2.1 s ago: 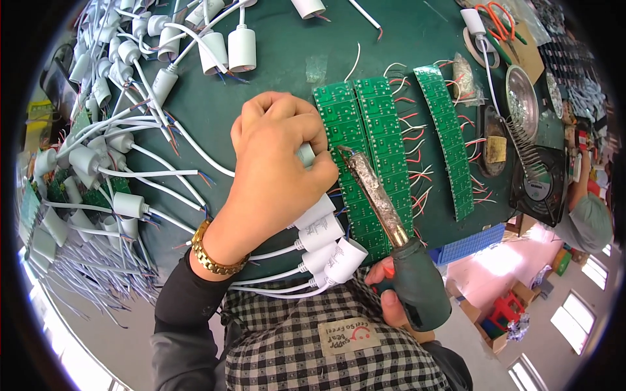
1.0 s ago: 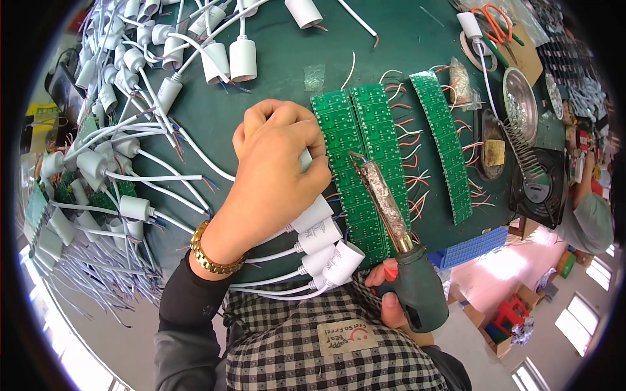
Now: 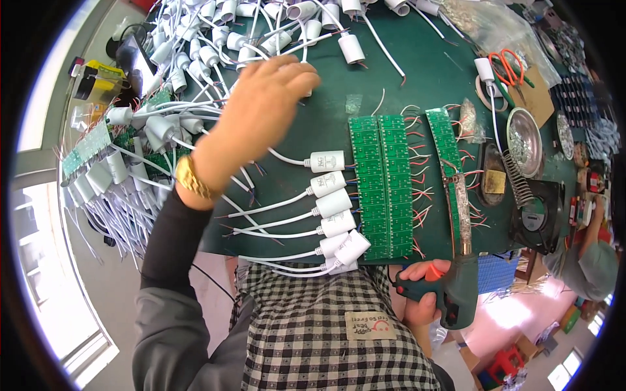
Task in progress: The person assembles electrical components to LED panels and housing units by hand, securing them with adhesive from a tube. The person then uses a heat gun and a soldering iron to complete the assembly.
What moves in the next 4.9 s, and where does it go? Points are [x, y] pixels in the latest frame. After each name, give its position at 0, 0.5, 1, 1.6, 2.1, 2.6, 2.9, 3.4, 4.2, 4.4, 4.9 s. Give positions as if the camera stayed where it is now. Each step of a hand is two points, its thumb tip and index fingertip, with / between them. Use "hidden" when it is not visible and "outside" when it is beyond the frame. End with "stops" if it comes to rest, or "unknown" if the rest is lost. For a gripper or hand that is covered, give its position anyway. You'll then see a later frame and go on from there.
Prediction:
dark green soldering gun: [458, 279] [466, 273] [488, 265] [448, 237] [443, 231] [451, 250] [445, 240] [438, 239] [439, 237] [433, 240] [421, 252]
white lamp socket with cable: [328, 161] [328, 161] [328, 161] [328, 161] [332, 168] [359, 190] stops
white lamp socket with cable: [281, 42] [260, 3] [289, 61] [324, 140] [305, 147] [322, 150] [322, 157] [313, 163] [328, 156] stops
left hand: [293, 102]/[312, 88] [254, 19]/outside outside [329, 147]/[333, 133] [318, 162]/[323, 144] [335, 164]/[339, 159] [333, 158]/[331, 152] [317, 166]/[317, 158] [338, 157]/[335, 152] stops
right hand: [425, 297]/[438, 257] [433, 296]/[444, 255] [451, 289]/[462, 244] [418, 271]/[421, 232] [418, 265]/[412, 229] [424, 278]/[420, 237] [417, 274]/[413, 236] [414, 272]/[408, 236] [416, 274]/[406, 236] [405, 275]/[402, 238] [392, 275]/[392, 268]

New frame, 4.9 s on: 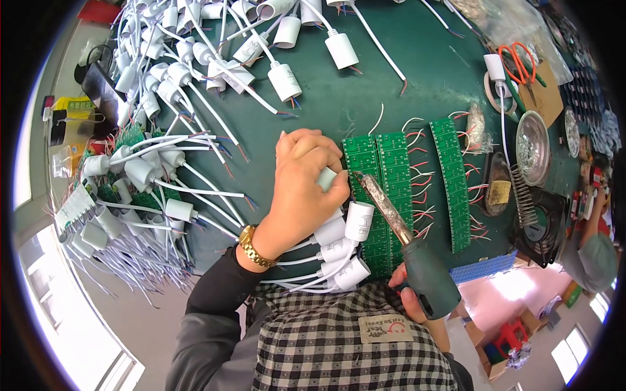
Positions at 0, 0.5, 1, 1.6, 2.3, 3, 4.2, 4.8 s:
dark green soldering gun: [423, 264] [425, 262] [429, 265] [433, 262] [443, 267] [450, 262] [449, 273] [443, 261]
white lamp socket with cable: [327, 179] [326, 179] [328, 178] [326, 178] [327, 178] [326, 178] [326, 197] [326, 197]
white lamp socket with cable: [285, 82] [285, 82] [285, 82] [285, 82] [285, 82] [285, 82] [280, 80] [318, 155]
left hand: [338, 176]/[332, 172] [338, 174]/[332, 171] [340, 174]/[334, 171] [338, 173]/[332, 170] [340, 175]/[334, 171] [341, 173]/[335, 171] [303, 107]/[298, 47] [328, 165]/[332, 157]
right hand: [394, 287]/[394, 280] [396, 284]/[397, 282] [395, 298]/[401, 264] [402, 295]/[406, 273] [416, 296]/[414, 264] [425, 294]/[421, 255] [419, 298]/[425, 262] [410, 285]/[419, 253]

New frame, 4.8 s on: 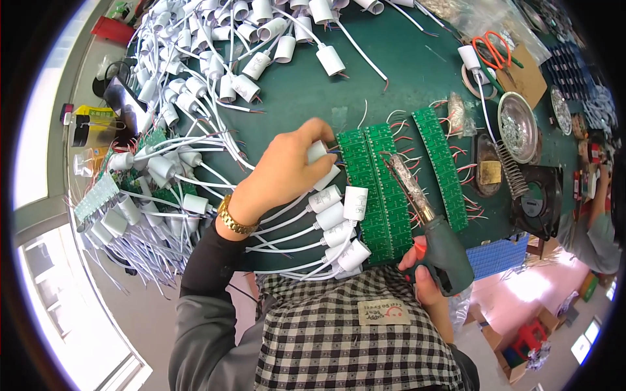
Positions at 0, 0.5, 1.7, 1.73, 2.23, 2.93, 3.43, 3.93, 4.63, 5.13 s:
dark green soldering gun: [442, 242] [433, 234] [421, 228] [422, 229] [440, 235] [451, 234] [448, 230] [423, 234] [417, 226] [439, 229]
right hand: [412, 269]/[417, 236] [406, 263]/[407, 230] [395, 262]/[398, 242] [393, 263]/[397, 244] [408, 269]/[414, 231] [421, 265]/[424, 230] [418, 257]/[420, 225] [394, 266]/[392, 256] [392, 255]/[392, 252] [411, 260]/[411, 221]

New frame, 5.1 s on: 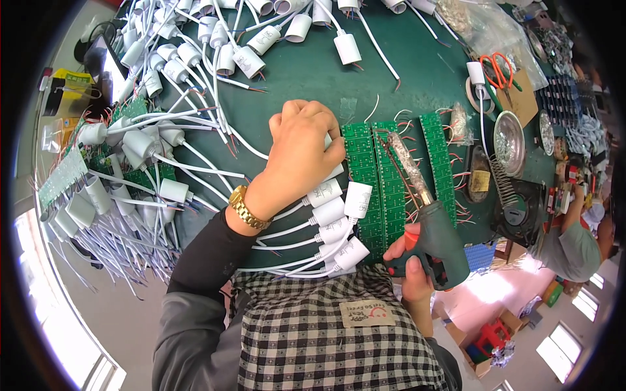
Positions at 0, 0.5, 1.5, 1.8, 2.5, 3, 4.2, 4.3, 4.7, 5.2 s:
dark green soldering gun: [437, 231] [439, 238] [452, 245] [451, 241] [439, 230] [436, 214] [425, 211] [439, 212] [455, 215] [450, 220]
white lamp socket with cable: [328, 141] [329, 141] [329, 157] stops
white lamp socket with cable: [347, 49] [347, 49] [346, 52] [384, 102] [311, 119] [318, 123] [325, 120] stops
left hand: [334, 142]/[331, 140] [335, 140]/[332, 138] [342, 56]/[365, 48] [383, 111]/[399, 91] [323, 125]/[323, 118] [329, 132]/[327, 126] [332, 128]/[330, 125] stops
right hand: [411, 260]/[408, 221] [411, 267]/[411, 226] [424, 269]/[427, 234] [428, 264]/[427, 232] [415, 259]/[412, 224] [404, 247]/[406, 213] [399, 241]/[399, 224] [409, 238]/[409, 216] [427, 242]/[423, 215] [422, 248]/[421, 220]

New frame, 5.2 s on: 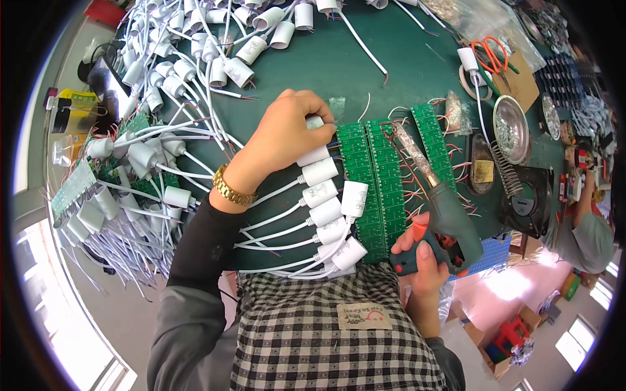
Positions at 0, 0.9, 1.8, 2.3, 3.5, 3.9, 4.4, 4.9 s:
dark green soldering gun: [449, 213] [408, 203] [458, 227] [458, 241] [472, 220] [474, 215] [463, 210] [446, 205]
green circuit board strip: [360, 182] [360, 182] [360, 182] [360, 182] [322, 225] [89, 343] [87, 149] [74, 181]
white lamp socket with cable: [354, 198] [354, 198] [354, 198] [354, 198] [314, 251] outside [94, 179] hidden
white lamp socket with cable: [320, 171] [320, 171] [320, 171] [320, 171] [270, 236] hidden hidden hidden
left hand: [325, 131]/[322, 127] [323, 129]/[321, 124] [322, 125]/[319, 121] [323, 122]/[320, 119] [272, 208]/[266, 191] unknown
right hand: [420, 244]/[419, 215] [381, 239]/[385, 224] [428, 255]/[425, 214] [442, 265]/[420, 227] [458, 233]/[453, 198] [463, 228]/[457, 201] [456, 215]/[448, 191] [430, 219]/[417, 191]

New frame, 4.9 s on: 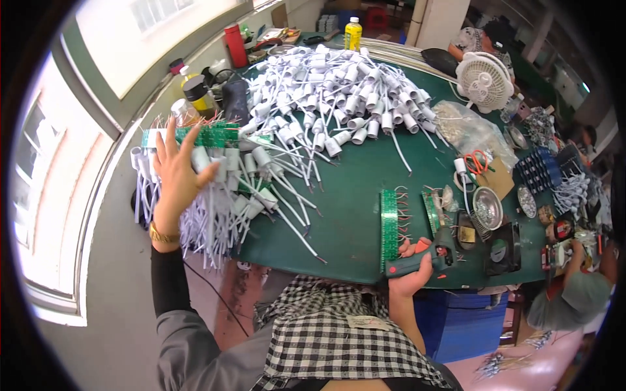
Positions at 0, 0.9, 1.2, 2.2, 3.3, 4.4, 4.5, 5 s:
dark green soldering gun: [440, 246] [445, 263] [462, 266] [458, 271] [415, 341] [411, 351] [410, 352] [419, 350]
green circuit board strip: [196, 137] [201, 120] [184, 121] [184, 121] hidden hidden hidden hidden
white lamp socket with cable: hidden hidden hidden [327, 106] [364, 277] stops
left hand: [214, 164]/[196, 128] [180, 136]/[175, 114] [279, 124]/[290, 111] [323, 96]/[329, 96] [371, 278]/[372, 274] stops
right hand: [430, 255]/[422, 239] [436, 273]/[428, 251] [453, 280]/[442, 258] [449, 287]/[438, 261] [396, 344]/[387, 339] [386, 350]/[387, 347] [385, 353]/[384, 349] [396, 361]/[398, 340]

